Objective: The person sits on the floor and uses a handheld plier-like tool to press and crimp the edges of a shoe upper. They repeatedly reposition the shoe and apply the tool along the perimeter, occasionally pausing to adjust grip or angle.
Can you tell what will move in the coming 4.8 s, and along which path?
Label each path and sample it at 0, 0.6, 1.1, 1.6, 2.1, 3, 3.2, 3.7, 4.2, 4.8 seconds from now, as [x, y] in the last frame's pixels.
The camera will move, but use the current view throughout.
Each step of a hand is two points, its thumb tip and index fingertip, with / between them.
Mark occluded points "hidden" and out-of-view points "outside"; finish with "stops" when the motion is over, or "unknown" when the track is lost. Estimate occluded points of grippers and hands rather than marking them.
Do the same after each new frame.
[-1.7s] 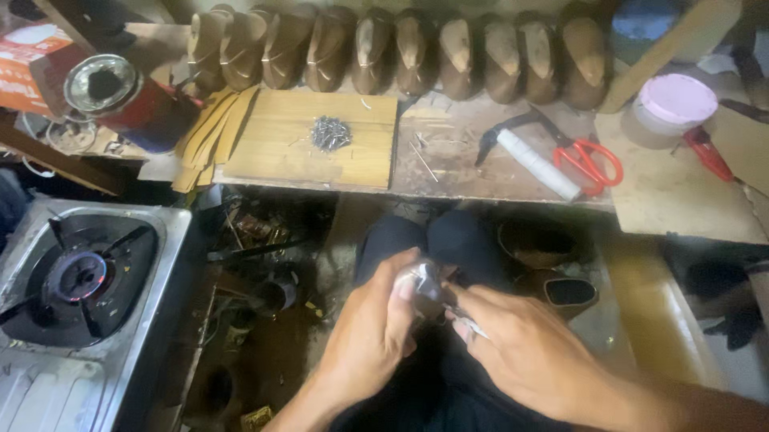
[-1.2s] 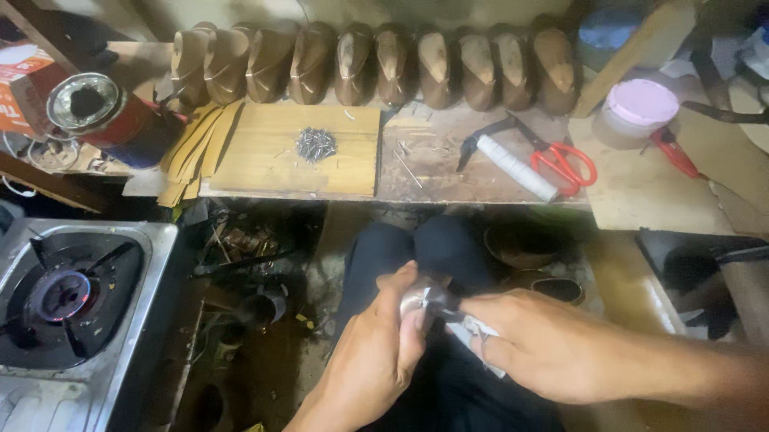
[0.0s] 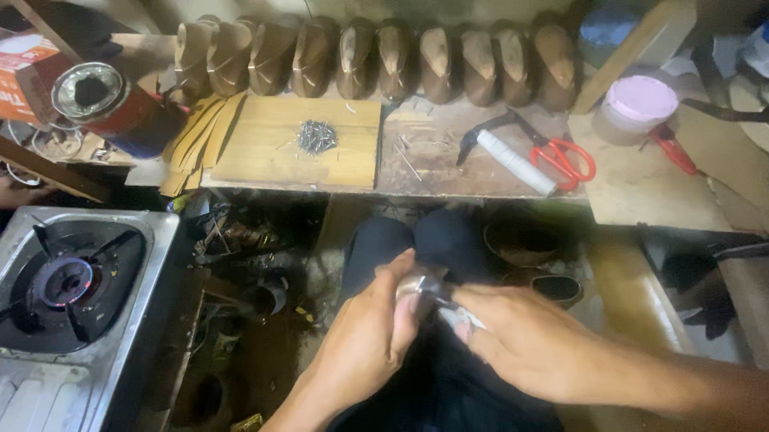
brown shoe upper on a wooden last: [419, 292] [409, 285] [408, 286] [411, 292] [416, 297] [411, 301] [408, 301] [409, 303] [412, 304] [409, 297]
pincer pliers with white-wrapped handles: [454, 312] [439, 309] [425, 318] [421, 334] [426, 351] [434, 378] [422, 377] [423, 393] [440, 395] [416, 383]
left hand: [413, 302]/[409, 258] [399, 285]/[398, 251] [390, 280]/[394, 254] [389, 299]/[393, 265] [398, 317]/[402, 284] [407, 349]/[404, 309] [397, 343]/[396, 303] [400, 366]/[399, 319] [410, 390]/[413, 322] [386, 357]/[397, 314]
right hand: [466, 335]/[439, 303] [446, 323]/[426, 275] [426, 329]/[419, 283] [421, 344]/[419, 300] [426, 357]/[423, 314] [438, 396]/[426, 340] [419, 384]/[416, 340] [421, 399]/[416, 359] [442, 410]/[428, 364] [415, 378]/[414, 354]

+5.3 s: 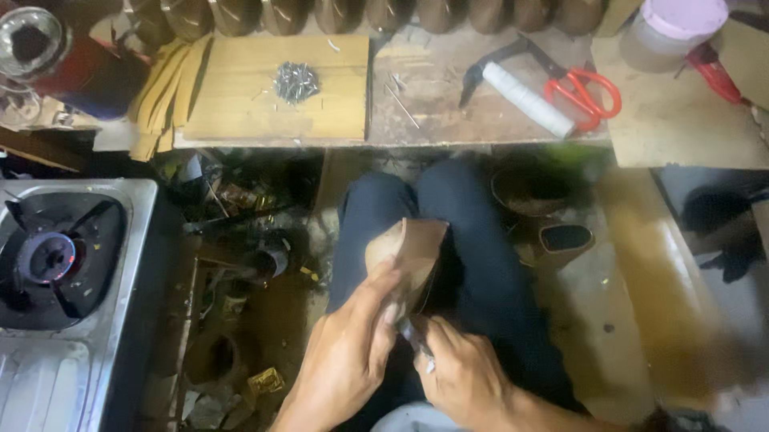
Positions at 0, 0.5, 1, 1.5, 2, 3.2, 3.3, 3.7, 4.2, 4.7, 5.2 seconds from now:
brown shoe upper on a wooden last: [407, 262] [407, 265] [399, 265] [389, 298] [428, 277] [421, 270] [422, 270] stops
pincer pliers with white-wrapped handles: [418, 343] [427, 347] [509, 363] [453, 351] stops
cobbler's hammer with white-wrapped handle: [518, 94] [518, 94] [518, 94] [518, 94] [508, 93] [563, 264] [652, 265] [631, 222] [574, 217] [479, 238] [522, 252]
left hand: [386, 319]/[391, 276] [391, 322]/[394, 291] [372, 301]/[373, 277] [361, 255]/[360, 237] [446, 211]/[440, 210] [421, 186]/[437, 204] [408, 179]/[436, 203] [416, 177]/[444, 205] stops
right hand: [420, 349]/[416, 325] [422, 362]/[431, 355] [450, 356]/[442, 322] [468, 317]/[468, 291] [508, 126]/[517, 95] [536, 279]/[543, 243] [618, 315]/[617, 247] [580, 273]/[574, 212] [508, 263]/[496, 220] [485, 273]/[491, 256] [506, 281]/[506, 252]

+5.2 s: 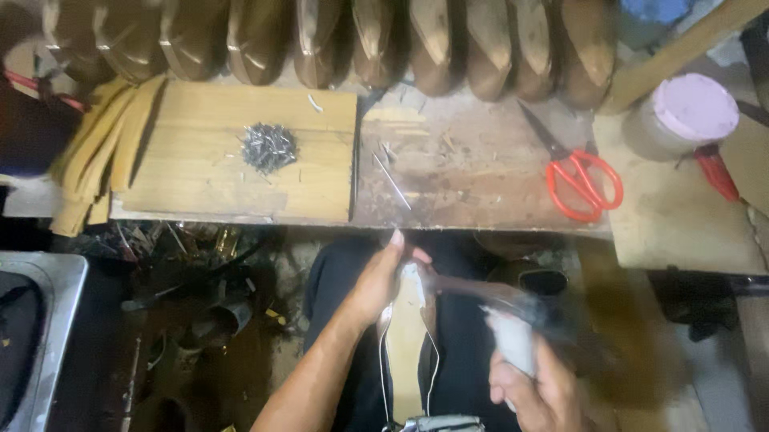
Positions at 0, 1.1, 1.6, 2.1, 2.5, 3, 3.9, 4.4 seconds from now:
brown shoe upper on a wooden last: [408, 341] [405, 339] [405, 346] [422, 363] [430, 375] [447, 387] [400, 343] [402, 346]
pincer pliers with white-wrapped handles: [440, 425] outside [451, 413] [567, 425] [463, 408] [489, 428] [422, 236] [392, 167]
cobbler's hammer with white-wrapped handle: [513, 338] [521, 210] stops
left hand: [394, 235]/[427, 264] [395, 229]/[422, 254] [380, 250]/[418, 259] [401, 288]/[432, 281] [415, 305]/[443, 291] [443, 340]/[466, 313] [364, 252]/[401, 256] [365, 257]/[404, 257]
right hand: [492, 358]/[492, 320] outside/[434, 428] [459, 431]/[447, 407] outside/[508, 350] outside/[444, 402] outside [437, 245]/[435, 238] [411, 176]/[409, 164]

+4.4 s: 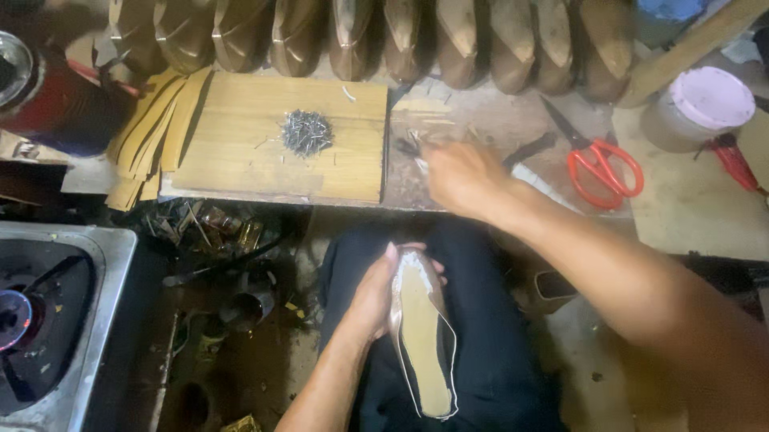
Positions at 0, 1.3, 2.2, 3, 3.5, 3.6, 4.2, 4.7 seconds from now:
brown shoe upper on a wooden last: [423, 332] [455, 361] [458, 370] [453, 368] [430, 362] [430, 362] [427, 355] [454, 351]
pincer pliers with white-wrapped handles: [417, 158] [459, 160] [459, 160] [459, 160] [459, 160] [459, 160] [506, 178] [506, 336]
cobbler's hammer with white-wrapped handle: [529, 178] [529, 178] [529, 178] [529, 178] [531, 187] [524, 182] [538, 190] [551, 198]
left hand: [389, 245]/[425, 248] [443, 386]/[441, 300] [454, 327]/[455, 295] [441, 302]/[451, 292] [437, 316]/[422, 267] [439, 313]/[423, 263] [426, 312]/[402, 258] [463, 334]/[447, 267]
right hand: [434, 168]/[432, 158] [470, 356]/[458, 283] [485, 330]/[479, 300] [465, 313]/[461, 291] [537, 189]/[542, 182] [507, 188]/[512, 175] [519, 190]/[529, 160] [513, 354]/[503, 345]

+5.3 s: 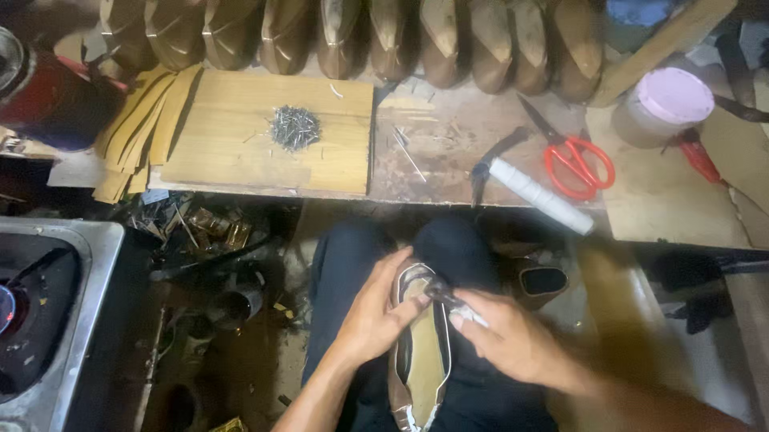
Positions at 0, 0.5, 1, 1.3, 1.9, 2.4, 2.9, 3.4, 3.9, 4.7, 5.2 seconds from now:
brown shoe upper on a wooden last: [419, 346] [421, 342] [419, 342] [419, 344] [465, 346] [473, 351] [432, 334] [423, 346] [430, 348] [429, 349] [440, 365]
pincer pliers with white-wrapped handles: [457, 306] [493, 265] [394, 158] [468, 305] [541, 375] [559, 370] [470, 333] [470, 347] [468, 366] [472, 370] [511, 381]
left hand: [423, 300]/[406, 248] [423, 296]/[408, 248] [417, 299]/[397, 248] [420, 309]/[397, 254] [466, 376]/[461, 294] [478, 384]/[480, 301] [442, 331]/[435, 269] [413, 306]/[404, 265] [419, 332]/[427, 289] [425, 338]/[425, 296] [447, 303]/[447, 319]
right hand: [456, 322]/[445, 302] [508, 285]/[493, 268] [398, 169]/[404, 165] [469, 310]/[460, 311] [552, 396]/[543, 401] [566, 393]/[566, 408] [458, 344]/[450, 319] [471, 352]/[457, 338] [471, 380]/[445, 365] [463, 381]/[454, 390] [510, 400]/[490, 392]

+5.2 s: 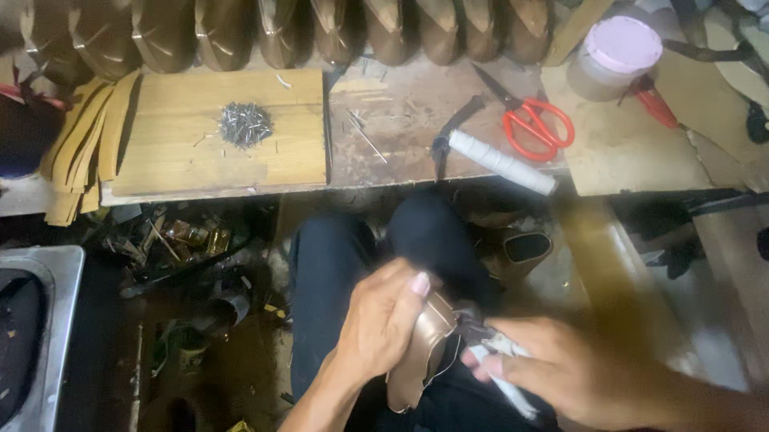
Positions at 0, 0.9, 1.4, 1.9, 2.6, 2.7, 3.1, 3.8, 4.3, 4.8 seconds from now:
brown shoe upper on a wooden last: [421, 342] [454, 362] [453, 308] [324, 313] outside outside outside outside [348, 264] [413, 248]
pincer pliers with white-wrapped handles: [490, 348] [528, 388] [518, 329] [464, 329] [458, 317] [458, 317] [462, 319] [448, 319] [450, 328] [433, 304]
left hand: [419, 281]/[424, 296] [453, 400]/[434, 294] [440, 366]/[419, 301] [314, 398]/[306, 329] outside outside outside outside [314, 335]/[293, 275] [397, 283]/[383, 240]
right hand: [492, 366]/[474, 361] [508, 383]/[507, 372] [513, 323]/[501, 333] [458, 334]/[449, 321] [447, 314]/[444, 308] [448, 315]/[446, 307] [455, 328]/[458, 309] [449, 331]/[452, 310] [440, 337]/[443, 329] [432, 311]/[420, 302]

